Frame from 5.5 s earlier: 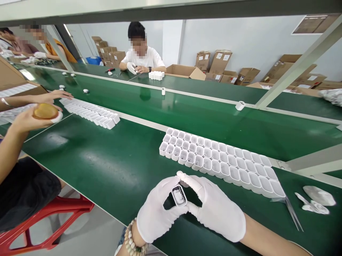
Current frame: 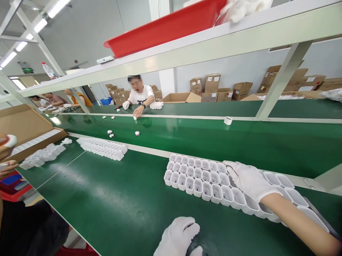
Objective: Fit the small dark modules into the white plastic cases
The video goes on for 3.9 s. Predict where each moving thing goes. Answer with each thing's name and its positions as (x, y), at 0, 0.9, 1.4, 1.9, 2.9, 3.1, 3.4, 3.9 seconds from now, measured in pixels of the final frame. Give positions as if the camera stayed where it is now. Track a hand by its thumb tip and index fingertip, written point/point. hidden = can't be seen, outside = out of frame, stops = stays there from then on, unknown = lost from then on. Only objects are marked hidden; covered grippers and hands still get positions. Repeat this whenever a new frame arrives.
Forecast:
white plastic case: (168, 177) (168, 177) (168, 177) (168, 177) (176, 184) (171, 182) (171, 188) (172, 208)
small dark module with white top: (137, 133) (137, 133) (137, 133) (137, 133) (166, 141) (168, 142) (169, 139) (172, 200)

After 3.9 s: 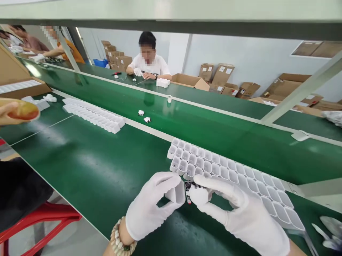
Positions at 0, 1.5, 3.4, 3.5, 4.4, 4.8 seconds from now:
white plastic case: (176, 193) (175, 193) (197, 177) (207, 158) (233, 151) (253, 145)
white plastic case: (172, 151) (172, 151) (172, 151) (172, 151) (172, 160) (182, 176)
small dark module with white top: (196, 194) (189, 194) (202, 176) (213, 156) (237, 150) (251, 147)
small dark module with white top: (147, 119) (147, 119) (147, 119) (147, 119) (211, 141) (199, 179)
left hand: (176, 198)/(183, 183) (175, 200)/(181, 183) (181, 199)/(179, 171) (171, 184)/(172, 159) (174, 165)/(175, 157) (183, 182)/(193, 168)
right hand: (198, 206)/(192, 183) (194, 206)/(186, 189) (188, 182)/(184, 175) (204, 154)/(205, 140) (205, 148)/(206, 140) (195, 191)/(192, 171)

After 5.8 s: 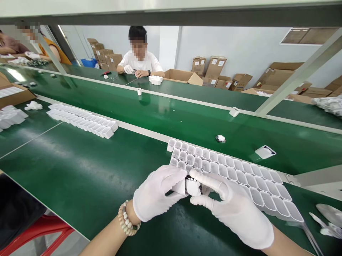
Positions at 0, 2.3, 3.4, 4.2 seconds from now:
white plastic case: (181, 186) (228, 140) stops
white plastic case: (171, 144) (195, 212) (197, 218) (201, 223)
small dark module with white top: (192, 186) (230, 140) stops
small dark module with white top: (220, 138) (258, 144) (214, 217) (211, 222)
left hand: (184, 191)/(193, 177) (195, 219)/(196, 195) (191, 216)/(202, 199) (203, 228)/(205, 204)
right hand: (193, 197)/(183, 181) (256, 145)/(247, 140) (219, 229)/(205, 207) (212, 231)/(201, 197)

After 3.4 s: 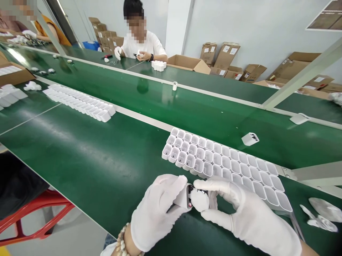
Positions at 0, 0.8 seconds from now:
left hand: (179, 198)/(189, 182) (188, 209)/(192, 187)
right hand: (204, 211)/(193, 191) (198, 213)/(191, 182)

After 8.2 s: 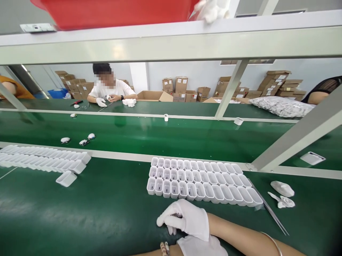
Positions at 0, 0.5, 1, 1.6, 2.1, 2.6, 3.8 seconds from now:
white plastic case: (151, 186) (151, 186) (151, 186) (151, 186) (151, 186) (151, 186) (149, 162)
small dark module with white top: (91, 137) (91, 137) (91, 137) (91, 137) (91, 137) (91, 137) (155, 148)
right hand: (162, 224)/(157, 230) (163, 221)/(158, 228) (198, 221)/(179, 197) (218, 209)/(194, 162) (218, 205)/(195, 163) unknown

